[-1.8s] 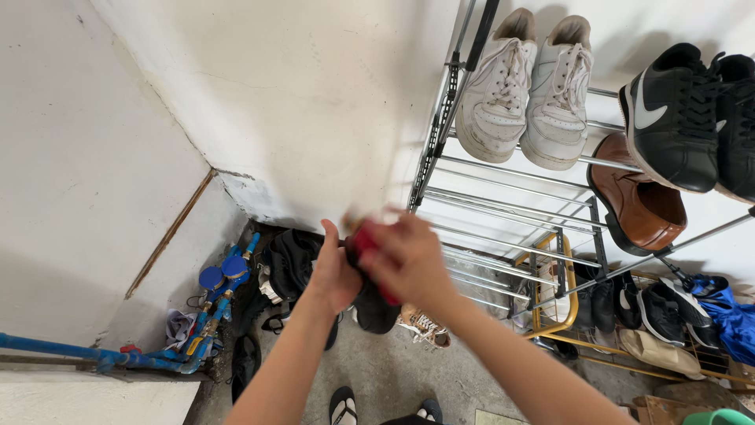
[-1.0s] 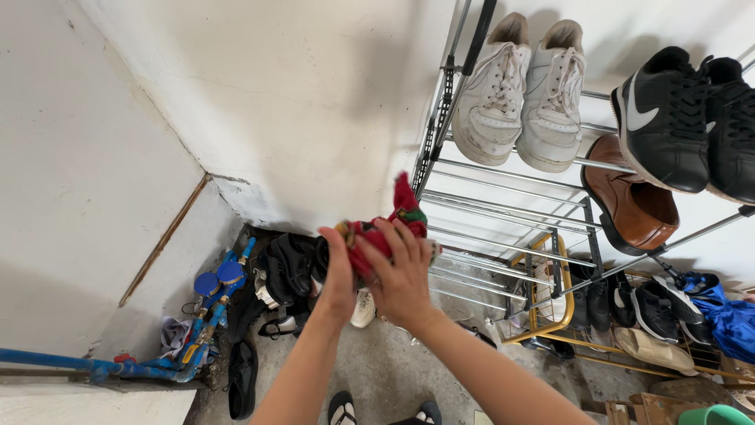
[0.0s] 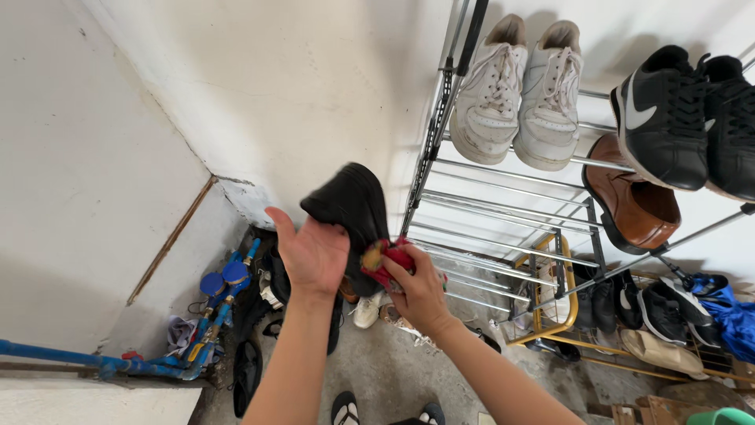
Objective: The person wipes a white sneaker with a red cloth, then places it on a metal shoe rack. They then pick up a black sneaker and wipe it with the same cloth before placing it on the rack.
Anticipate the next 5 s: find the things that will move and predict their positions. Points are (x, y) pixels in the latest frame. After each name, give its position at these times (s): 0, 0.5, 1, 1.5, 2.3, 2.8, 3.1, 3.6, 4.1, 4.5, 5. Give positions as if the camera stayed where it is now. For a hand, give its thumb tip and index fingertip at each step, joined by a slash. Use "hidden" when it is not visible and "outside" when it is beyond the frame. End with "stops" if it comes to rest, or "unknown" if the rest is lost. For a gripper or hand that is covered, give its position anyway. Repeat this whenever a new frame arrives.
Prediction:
all-black lace-up sneaker: (354, 222) (376, 238) (356, 239) (358, 230) (359, 247) (355, 269) (354, 272) (309, 275) (359, 263) (358, 243) (357, 233)
red patterned cloth: (393, 260) (370, 220) (409, 236) (425, 298) (438, 263) (376, 245) (408, 262) (433, 265) (392, 281) (393, 251) (391, 252)
left hand: (269, 212)/(330, 194) (342, 215)/(360, 207) (311, 209)/(328, 202) (312, 205)/(331, 202) (312, 215)/(332, 212) (349, 229)/(362, 243) (381, 276)/(362, 279) (318, 269)/(307, 254) (365, 253)/(345, 261) (351, 245)/(335, 262) (337, 239)/(322, 254)
right hand: (391, 287)/(383, 260) (364, 239)/(360, 211) (411, 240)/(419, 216) (419, 292)/(419, 272) (437, 257)/(446, 243) (368, 222)/(374, 213) (384, 225)/(380, 231) (441, 242)/(433, 243) (369, 285)/(385, 278) (382, 288)/(391, 279) (367, 293)/(383, 284)

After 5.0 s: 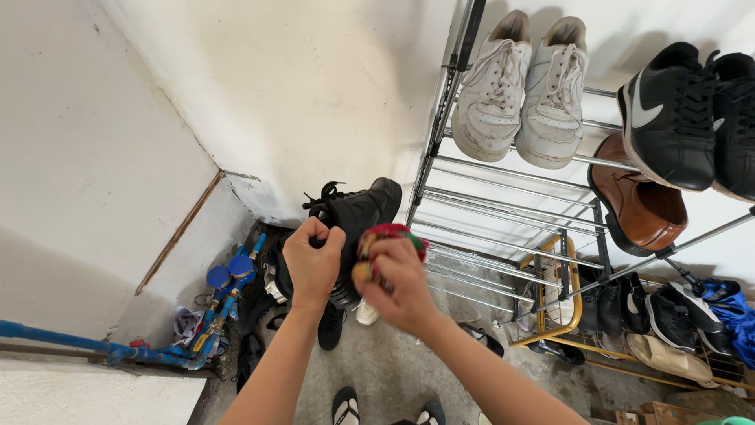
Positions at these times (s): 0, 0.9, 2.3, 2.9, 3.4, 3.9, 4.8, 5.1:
all-black lace-up sneaker: (355, 224) (362, 233) (371, 243) (361, 234) (374, 237) (375, 226) (367, 212) (378, 215)
red patterned cloth: (389, 244) (391, 229) (454, 251) (428, 260) (421, 212) (426, 218) (445, 244) (442, 249)
left hand: (335, 230)/(319, 245) (343, 237)/(322, 252) (338, 257)/(313, 270) (356, 231)/(334, 229) (348, 226)/(341, 249) (355, 233)/(350, 246) (386, 260)/(373, 242) (311, 202)/(364, 205)
right hand: (364, 285)/(380, 276) (384, 241)/(392, 235) (437, 189)/(430, 200) (411, 211)/(425, 200) (415, 199)/(421, 190) (427, 160)/(438, 167) (453, 178)/(452, 169) (452, 200)/(456, 181)

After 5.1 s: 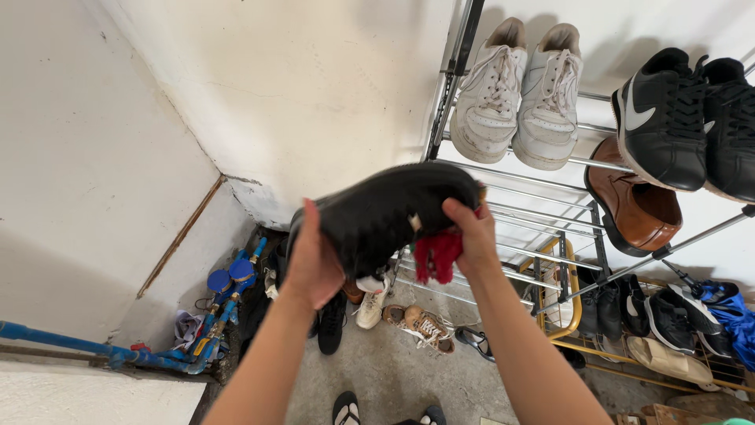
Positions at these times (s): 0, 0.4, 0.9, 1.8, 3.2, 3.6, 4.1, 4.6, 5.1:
all-black lace-up sneaker: (377, 217) (360, 238) (358, 249) (400, 240) (336, 242) (323, 232) (321, 231) (331, 233) (352, 226)
red patterned cloth: (439, 251) (444, 246) (465, 203) (437, 309) (366, 268) (362, 218) (352, 223) (379, 213) (404, 208)
left hand: (313, 204)/(364, 208) (345, 238)/(382, 236) (367, 254)/(387, 250) (378, 234)/(419, 224) (310, 228)/(363, 223) (292, 216)/(339, 208) (292, 217)/(338, 214) (302, 213)/(349, 213) (323, 217)/(352, 214)
right hand: (448, 204)/(452, 186) (459, 197)/(456, 197) (441, 208)/(453, 199) (439, 266)/(435, 255) (355, 267)/(362, 261) (350, 226)/(358, 224) (341, 235)/(347, 231) (369, 212)/(383, 198) (392, 197)/(404, 182)

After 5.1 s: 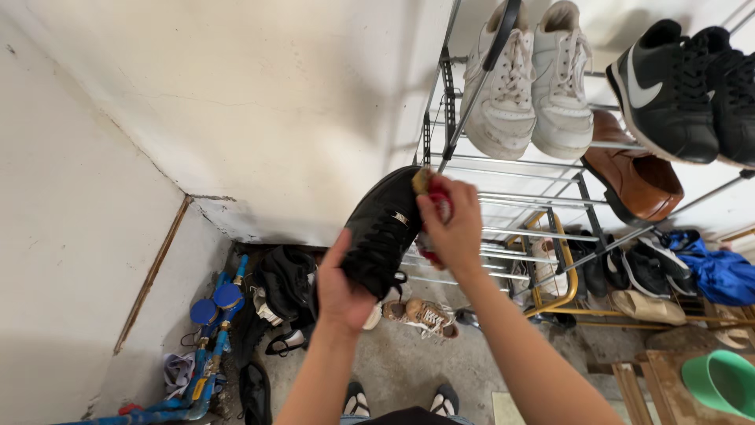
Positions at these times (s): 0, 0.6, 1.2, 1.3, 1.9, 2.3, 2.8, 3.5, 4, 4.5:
all-black lace-up sneaker: (377, 234) (379, 228) (377, 239) (366, 246) (355, 260) (345, 264) (320, 251) (339, 243) (357, 242) (367, 239)
red patterned cloth: (435, 208) (411, 222) (416, 293) (420, 272) (423, 217) (405, 238) (412, 223) (459, 239) (445, 256) (419, 223)
left hand: (345, 229)/(375, 221) (337, 236)/(382, 217) (320, 244)/(392, 217) (322, 253)/(384, 222) (323, 264)/(371, 236) (324, 262)/(372, 239) (374, 267)/(370, 256) (375, 269)/(353, 281) (364, 227)/(357, 253) (383, 237)/(375, 252)
right hand: (419, 197)/(430, 179) (404, 227)/(406, 213) (400, 281)/(398, 267) (413, 257)/(411, 243) (410, 210)/(409, 199) (397, 221)/(397, 211) (395, 225)/(396, 209) (433, 218)/(432, 209) (422, 246)/(423, 235) (405, 230)/(405, 208)

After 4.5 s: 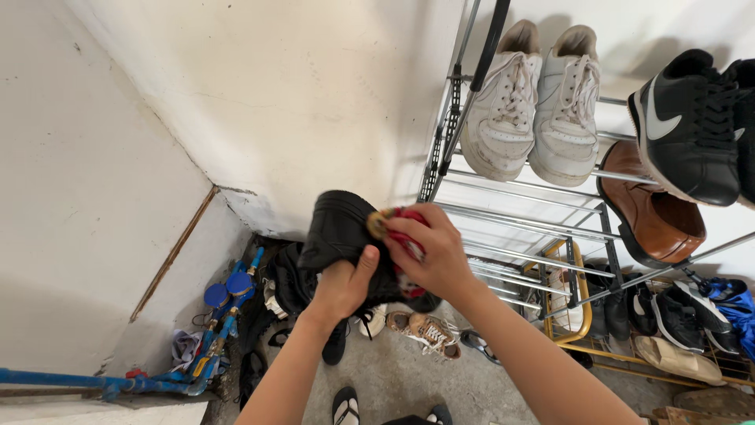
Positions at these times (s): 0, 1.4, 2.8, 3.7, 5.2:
all-black lace-up sneaker: (357, 248) (345, 239) (331, 253) (362, 258) (350, 249)
red patterned cloth: (402, 238) (434, 268) (434, 293) (409, 233) (416, 232)
left hand: (371, 248)/(367, 262) (286, 195)/(321, 190) (280, 216)/(309, 213) (334, 205)/(358, 210) (325, 247)/(305, 264)
right hand: (388, 244)/(389, 223) (425, 271)/(421, 249) (422, 290)/(416, 271) (399, 252)/(404, 226) (402, 242)/(406, 229)

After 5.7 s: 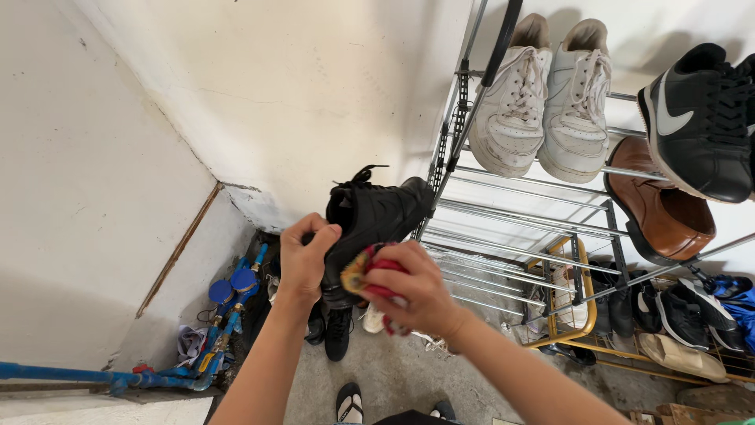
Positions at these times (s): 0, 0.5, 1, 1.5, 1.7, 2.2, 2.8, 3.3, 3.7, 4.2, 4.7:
all-black lace-up sneaker: (368, 230) (357, 224) (343, 243) (347, 251) (348, 250) (354, 248) (337, 246) (334, 247) (341, 225) (337, 221) (335, 242)
red patterned cloth: (377, 280) (337, 257) (377, 232) (420, 237) (378, 246) (424, 249) (428, 241) (407, 247) (386, 291) (359, 253) (402, 195)
left hand: (337, 227)/(323, 246) (310, 200)/(328, 238) (317, 203)/(319, 234) (330, 217)/(324, 243) (338, 213)/(335, 238) (338, 215)/(333, 235) (303, 217)/(295, 240) (301, 222)/(296, 245) (333, 242)/(325, 259) (359, 235)/(347, 255) (311, 235)/(329, 234)
right hand: (367, 294)/(373, 280) (344, 275)/(347, 262) (367, 229)/(371, 219) (407, 224)/(414, 213) (368, 245)/(375, 236) (408, 224)/(413, 218) (418, 228)/(424, 217) (396, 247)/(402, 237) (350, 244)/(384, 239) (351, 246)/(364, 241) (393, 180)/(399, 161)

